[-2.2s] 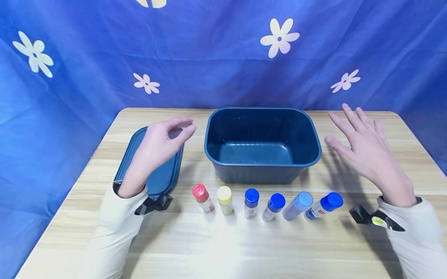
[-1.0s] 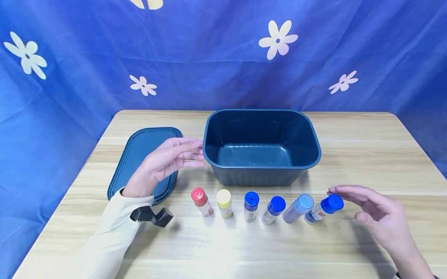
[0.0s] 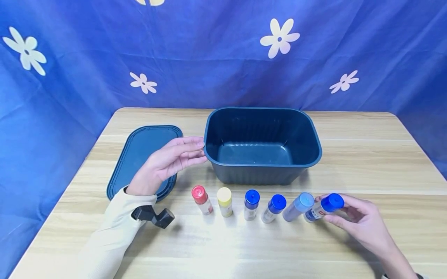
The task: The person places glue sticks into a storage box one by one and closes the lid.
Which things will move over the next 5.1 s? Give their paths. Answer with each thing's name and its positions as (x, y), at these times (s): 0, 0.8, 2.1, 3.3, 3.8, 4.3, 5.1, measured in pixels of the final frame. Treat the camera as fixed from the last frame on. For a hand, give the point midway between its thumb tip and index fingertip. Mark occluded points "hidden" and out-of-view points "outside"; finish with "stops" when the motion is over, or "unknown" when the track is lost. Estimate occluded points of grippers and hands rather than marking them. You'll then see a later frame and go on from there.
glue stick with blue cap and blue-white label: (324, 208) (331, 197) (336, 178) (342, 145) (329, 126) (314, 120) (294, 128)
right hand: (315, 210) (321, 200) (327, 179) (335, 131) (326, 109) (309, 100) (287, 113)

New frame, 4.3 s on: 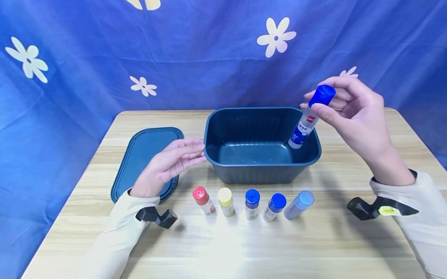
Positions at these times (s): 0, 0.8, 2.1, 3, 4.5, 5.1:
glue stick with blue cap and blue-white label: (311, 117) (292, 126) (280, 144) stops
right hand: (306, 97) (285, 111) (269, 135) (270, 131) (325, 158) (306, 190)

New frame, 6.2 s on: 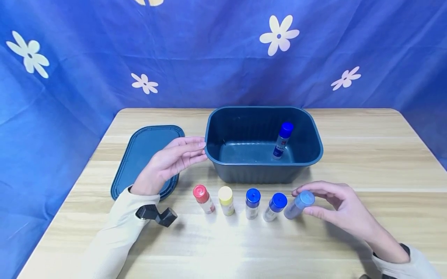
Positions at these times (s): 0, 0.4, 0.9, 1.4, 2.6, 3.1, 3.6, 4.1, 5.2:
translucent light blue glue stick: (299, 205) (300, 204) (300, 202) (303, 196) (306, 178) (307, 169) (306, 157) (309, 149) (311, 143)
right hand: (291, 201) (292, 201) (294, 197) (298, 189) (300, 170) (302, 157) (302, 142) (305, 134) (309, 126)

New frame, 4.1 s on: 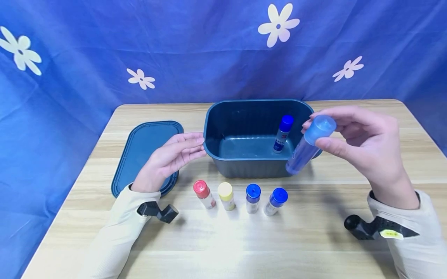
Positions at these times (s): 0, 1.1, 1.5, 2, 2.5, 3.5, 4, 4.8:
translucent light blue glue stick: (310, 145) (312, 139) (311, 137) (309, 133) (308, 128) (297, 137) (292, 140) (284, 142)
right hand: (306, 129) (309, 121) (307, 118) (305, 115) (304, 110) (292, 121) (287, 125) (276, 133)

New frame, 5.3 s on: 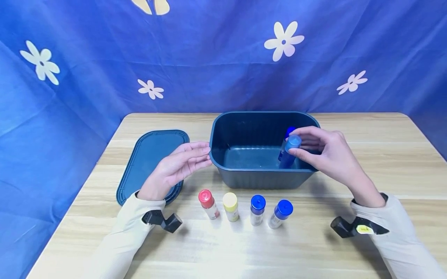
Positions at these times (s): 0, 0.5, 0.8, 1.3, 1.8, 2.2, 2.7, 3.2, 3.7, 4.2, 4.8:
right hand: (280, 144) (280, 146) (277, 150) (276, 151) (278, 151) (275, 150) (303, 160) (287, 200) (275, 207) (274, 208) (271, 210)

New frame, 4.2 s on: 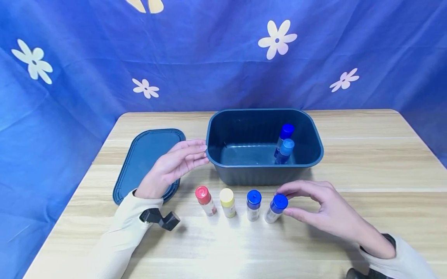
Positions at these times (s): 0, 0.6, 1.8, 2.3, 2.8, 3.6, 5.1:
glue stick with blue cap and silver-white body: (277, 208) (276, 208) (286, 193) (288, 180) (289, 168) (288, 153) (286, 138)
right hand: (270, 202) (266, 205) (281, 188) (284, 173) (287, 156) (286, 140) (284, 124)

